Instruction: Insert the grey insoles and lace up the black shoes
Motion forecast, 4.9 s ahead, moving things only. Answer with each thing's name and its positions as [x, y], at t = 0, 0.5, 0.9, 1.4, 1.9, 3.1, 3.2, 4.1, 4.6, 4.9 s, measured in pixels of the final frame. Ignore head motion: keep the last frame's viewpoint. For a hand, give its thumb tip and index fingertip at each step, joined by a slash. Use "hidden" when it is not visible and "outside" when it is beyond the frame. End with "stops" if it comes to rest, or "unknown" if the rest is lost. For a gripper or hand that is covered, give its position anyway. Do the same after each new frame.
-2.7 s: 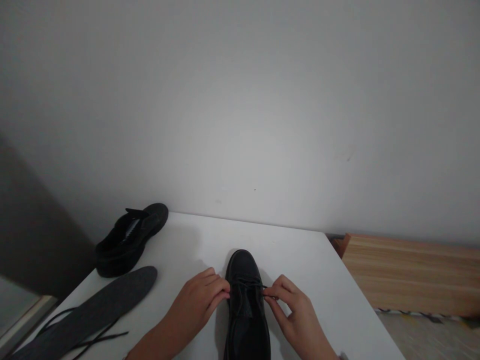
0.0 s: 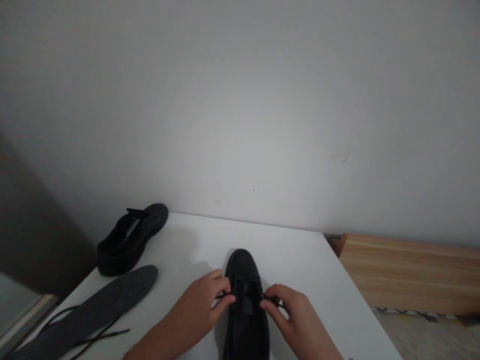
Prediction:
black shoelace: [247, 285] [248, 285] [248, 286] [252, 293] [253, 287] stops
left hand: [233, 295]/[230, 305] [244, 310]/[238, 319] [244, 317]/[237, 326] [249, 326]/[249, 331] [261, 335]/[263, 344] [228, 292]/[229, 299] [231, 297]/[234, 302] [231, 300]/[241, 302] [230, 308]/[244, 298] [236, 299]/[245, 305]
right hand: [263, 297]/[264, 303] [258, 309]/[263, 323] [260, 318]/[267, 329] [259, 322]/[265, 336] [262, 299]/[249, 283] [271, 297]/[268, 302] [270, 299]/[265, 305] [266, 312]/[253, 291] [264, 311]/[251, 308] [261, 304]/[249, 308]

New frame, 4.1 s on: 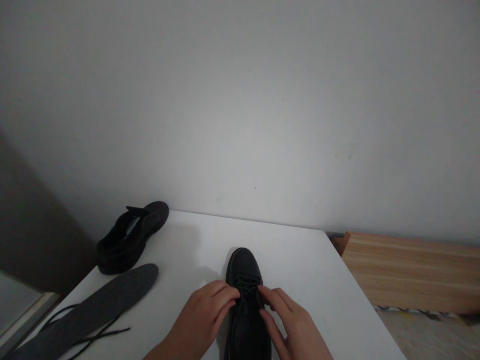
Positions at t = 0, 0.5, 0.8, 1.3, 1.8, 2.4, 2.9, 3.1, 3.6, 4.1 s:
black shoelace: [248, 288] [250, 286] [251, 286] [254, 288] [257, 290] [253, 297] [251, 291] [252, 292] [257, 296] [255, 289]
left hand: [231, 300]/[242, 302] [230, 308]/[245, 297] [236, 298]/[246, 305] [251, 293]/[260, 308] [249, 293]/[252, 303] [257, 306]/[261, 314] [251, 299]/[258, 302] [249, 295]/[251, 302] [244, 297]/[247, 304] [258, 303]/[261, 310]
right hand: [267, 312]/[254, 291] [265, 310]/[252, 307] [262, 304]/[250, 308] [253, 300]/[247, 303] [267, 290]/[261, 285] [264, 292]/[250, 283] [258, 290]/[251, 294] [261, 292]/[256, 297] [273, 297]/[270, 305] [262, 305]/[255, 295]

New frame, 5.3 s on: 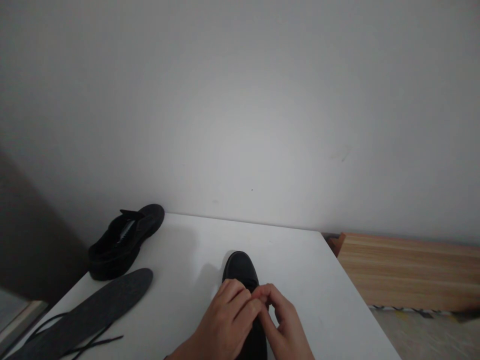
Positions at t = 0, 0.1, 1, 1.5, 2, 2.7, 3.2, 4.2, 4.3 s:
black leather shoe: [245, 310] [245, 310] [245, 310] [262, 301] [276, 293] [327, 263] [328, 261] stops
black shoelace: [250, 287] [249, 288] [245, 297] [244, 294] [274, 270] [329, 250] stops
black leather shoe: [125, 243] [125, 243] [125, 243] [125, 243] [125, 243] [124, 241] [127, 242] [218, 314] [226, 313]
left hand: [255, 306]/[261, 312] [253, 308]/[259, 312] [235, 319]/[239, 331] [205, 312]/[212, 315] [168, 297]/[171, 294] [119, 258]/[119, 245] [114, 257]/[116, 251] [224, 356]/[232, 352] outside

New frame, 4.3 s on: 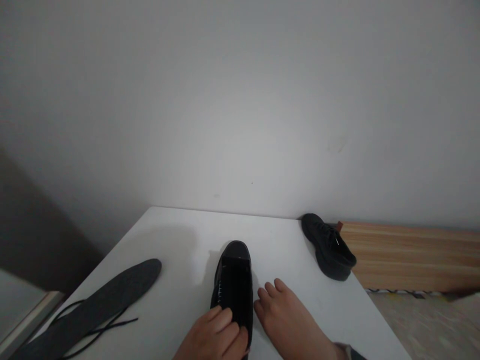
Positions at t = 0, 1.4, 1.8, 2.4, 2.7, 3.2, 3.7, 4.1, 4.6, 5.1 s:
black leather shoe: [233, 293] [239, 293] [240, 293] [238, 330] [238, 306] [250, 304] [247, 303] [247, 300] stops
grey insole: [102, 304] [110, 310] [141, 257] [224, 287] [292, 296] [283, 291] [276, 314] [254, 307] [241, 307] hidden
left hand: [245, 337]/[248, 337] [140, 274]/[140, 275] [150, 242]/[146, 244] [188, 290]/[189, 275] [241, 303]/[249, 295] [234, 298]/[242, 261] [235, 311]/[237, 257] [233, 317]/[236, 257] stops
right hand: [260, 312]/[260, 313] [203, 316]/[208, 309] [209, 313]/[211, 307] [250, 318]/[239, 302] [290, 289]/[279, 304] [283, 282]/[275, 287] [296, 345]/outside [266, 318]/[264, 339] [249, 298]/[246, 310] [243, 285]/[236, 287]

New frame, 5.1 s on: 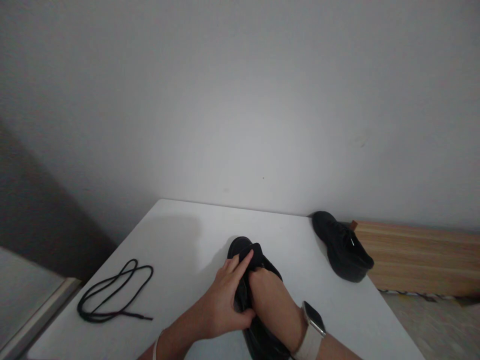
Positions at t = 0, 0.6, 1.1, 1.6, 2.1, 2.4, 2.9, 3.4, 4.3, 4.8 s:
grey insole: hidden hidden [261, 316] [260, 313] [260, 314] [258, 315] [254, 315] [250, 315] stops
left hand: [245, 316]/[249, 254] [247, 316]/[251, 254] [246, 313]/[249, 254] [246, 313]/[249, 254] [246, 312]/[250, 255] [245, 311]/[250, 254] [246, 313]/[252, 254] [243, 301]/[258, 258] [154, 283]/[155, 278] [130, 312]/[133, 318]
right hand: [254, 282]/[247, 283] [256, 287]/[247, 287] [273, 305]/[271, 311] [267, 313]/[269, 314] [265, 301]/[263, 296] [252, 296]/[246, 278] [258, 331]/[236, 280] [285, 278]/[273, 271] [284, 304]/[281, 277] [290, 311]/[279, 298]

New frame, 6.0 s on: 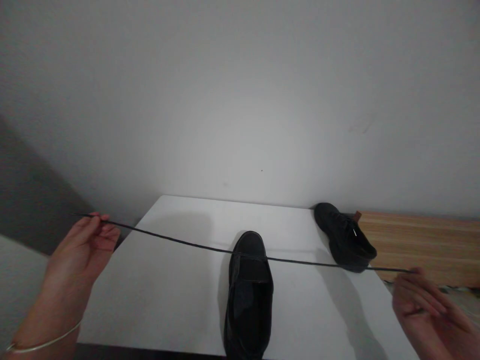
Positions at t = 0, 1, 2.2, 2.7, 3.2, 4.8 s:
black shoelace: [247, 254] [250, 246] [256, 248] [256, 251] [256, 252] [264, 274]
left hand: [106, 218]/[98, 219] [215, 249]/[217, 251] [242, 255]/[245, 255] [243, 261]/[247, 260] [244, 257]/[250, 258] [244, 231]/[243, 228]
right hand: [424, 297]/[432, 282] [289, 253]/[281, 249] [269, 259]/[267, 262] [269, 266]/[259, 264] [268, 256]/[258, 255] [297, 291]/[290, 296]

